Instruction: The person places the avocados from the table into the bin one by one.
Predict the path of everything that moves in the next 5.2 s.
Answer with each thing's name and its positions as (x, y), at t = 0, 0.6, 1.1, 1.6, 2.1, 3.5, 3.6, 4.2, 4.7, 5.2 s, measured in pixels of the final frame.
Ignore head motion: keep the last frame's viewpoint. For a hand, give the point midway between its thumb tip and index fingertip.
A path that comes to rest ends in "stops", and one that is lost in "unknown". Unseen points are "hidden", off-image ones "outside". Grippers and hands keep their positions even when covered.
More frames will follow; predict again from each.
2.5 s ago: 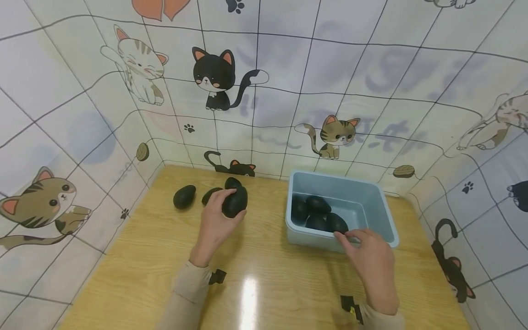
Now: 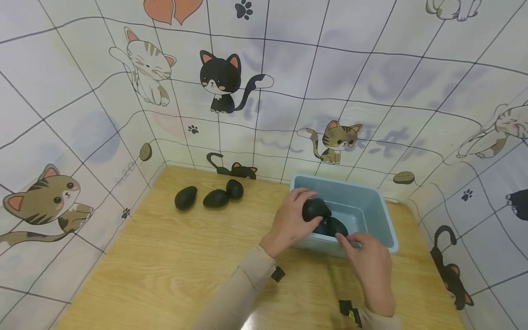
dark avocado: (314, 210) (354, 226) stops
left hand: (322, 206) (296, 201) (288, 201) (281, 203) (274, 202) (258, 207) (258, 207) (254, 203) (246, 201) (239, 197)

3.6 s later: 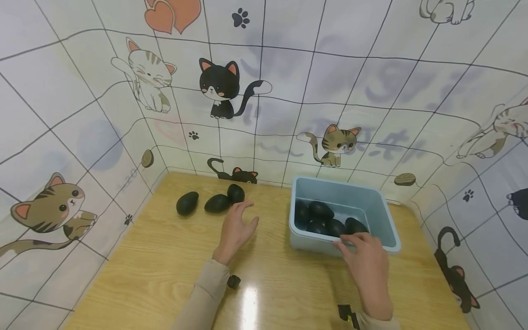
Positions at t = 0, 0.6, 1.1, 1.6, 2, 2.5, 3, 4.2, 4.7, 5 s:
left hand: (259, 211) (255, 207) (247, 205) (240, 202) (235, 202) (232, 201) (229, 201) (228, 202) stops

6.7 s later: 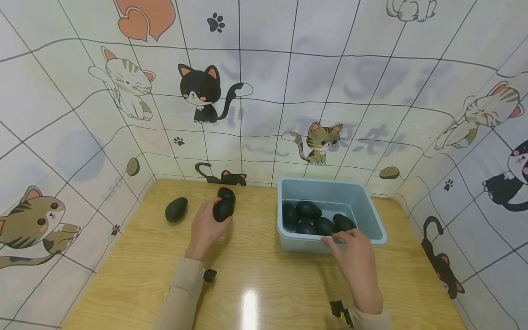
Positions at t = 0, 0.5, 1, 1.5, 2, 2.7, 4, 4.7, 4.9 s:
dark avocado: (223, 210) (229, 210) (234, 207) (243, 205) (257, 207) (268, 206) (302, 211) (307, 228) (307, 228)
left hand: (228, 208) (236, 208) (241, 205) (252, 203) (265, 206) (278, 205) (309, 209) (311, 204) (309, 204)

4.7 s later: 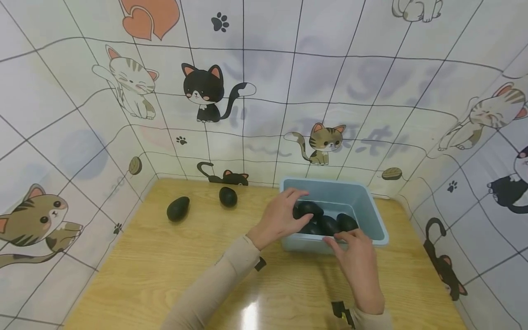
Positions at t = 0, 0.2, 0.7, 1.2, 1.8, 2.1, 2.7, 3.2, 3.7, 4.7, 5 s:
left hand: (314, 205) (312, 204) (300, 203) (291, 205) (279, 206) (274, 206) (262, 204) (251, 202) (243, 206) (223, 213) (216, 214)

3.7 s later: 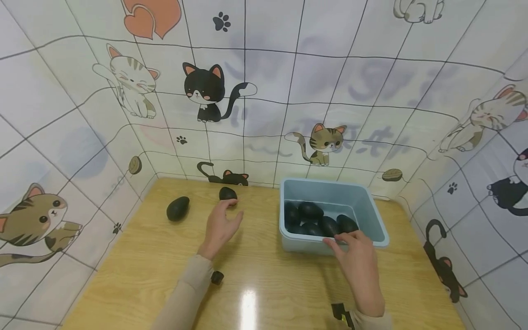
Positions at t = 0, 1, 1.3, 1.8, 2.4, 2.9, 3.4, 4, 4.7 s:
left hand: (243, 207) (223, 213) (216, 214) (208, 211) (192, 207) (181, 203) (179, 203) (181, 204) (186, 206)

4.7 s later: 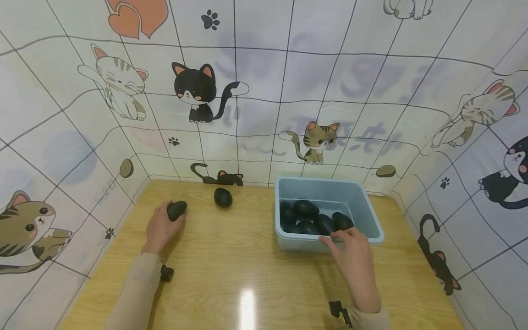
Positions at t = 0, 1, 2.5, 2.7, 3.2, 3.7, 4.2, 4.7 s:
dark avocado: (176, 211) (178, 210) (183, 204) (184, 205) (188, 205) (195, 205) (208, 207) (225, 208)
left hand: (180, 208) (181, 208) (189, 201) (190, 202) (194, 202) (202, 202) (214, 204) (233, 206)

